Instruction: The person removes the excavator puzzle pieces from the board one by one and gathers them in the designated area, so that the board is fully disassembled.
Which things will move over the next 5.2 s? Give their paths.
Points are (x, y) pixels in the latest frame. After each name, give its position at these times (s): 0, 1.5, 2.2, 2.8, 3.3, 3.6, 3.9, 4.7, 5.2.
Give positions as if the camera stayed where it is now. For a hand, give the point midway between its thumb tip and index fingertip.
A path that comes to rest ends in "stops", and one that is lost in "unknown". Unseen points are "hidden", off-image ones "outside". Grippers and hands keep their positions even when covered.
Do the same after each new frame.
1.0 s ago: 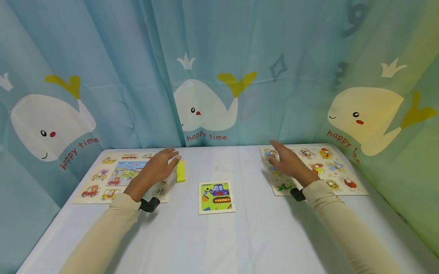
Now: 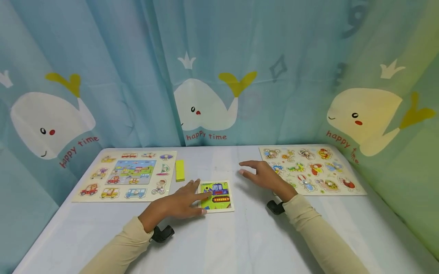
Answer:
green corner puzzle piece with excavator arm: (206, 188) (206, 188) (206, 188) (205, 188) (205, 187) (207, 183) (219, 179) (235, 182) (235, 184)
right hand: (249, 168) (215, 185) (214, 187) (213, 184) (211, 184) (215, 177) (226, 174) (244, 179) (243, 181)

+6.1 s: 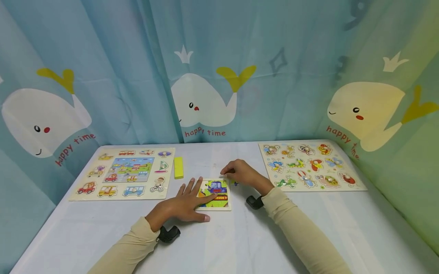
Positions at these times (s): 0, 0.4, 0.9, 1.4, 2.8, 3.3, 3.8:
puzzle piece with blue cab window: (213, 185) (213, 185) (212, 186) (212, 187) (212, 183) (218, 182) (228, 179)
right hand: (232, 175) (223, 178) (218, 183) (217, 185) (219, 181) (226, 177) (236, 175)

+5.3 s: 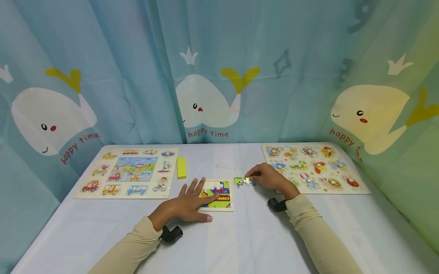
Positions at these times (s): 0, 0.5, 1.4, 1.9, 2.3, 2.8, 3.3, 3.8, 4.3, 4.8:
right hand: (258, 178) (257, 179) (250, 173) (241, 175) (235, 179) (232, 184) (231, 186) (230, 185) stops

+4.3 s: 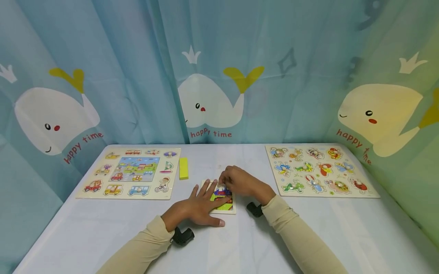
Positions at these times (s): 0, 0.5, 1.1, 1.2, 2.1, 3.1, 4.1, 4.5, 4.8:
green corner puzzle piece with cab rear: hidden (226, 186) (226, 184) (227, 183) (245, 183) (265, 183) stops
right hand: (231, 184) (232, 183) (233, 181) (234, 181) (253, 179) (271, 179) (267, 175) (256, 173) (248, 174)

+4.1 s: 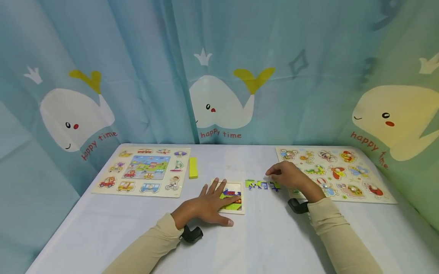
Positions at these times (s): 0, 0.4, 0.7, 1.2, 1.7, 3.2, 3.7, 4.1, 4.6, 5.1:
puzzle piece with orange bucket: hidden (217, 195) (217, 195) (217, 195) (217, 195) (217, 195) (217, 195) (217, 194) (224, 194) (241, 191)
left hand: (244, 210) (241, 209) (234, 208) unknown
right hand: (277, 176) (266, 174) (257, 175) (245, 177) (232, 183) (222, 187) (222, 192) (222, 189) (230, 189) (250, 186)

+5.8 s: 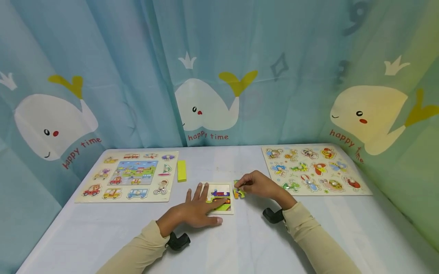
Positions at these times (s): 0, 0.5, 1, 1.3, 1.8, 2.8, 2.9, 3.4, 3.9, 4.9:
puzzle piece with blue body and red track: (217, 195) (217, 195) (217, 195) (217, 195) (217, 195) (216, 193) (215, 191) (219, 188) (229, 186) (245, 189)
right hand: (247, 188) (247, 188) (240, 187) (229, 184) (223, 184) (223, 189) (222, 188) (227, 183) (236, 181) (253, 184)

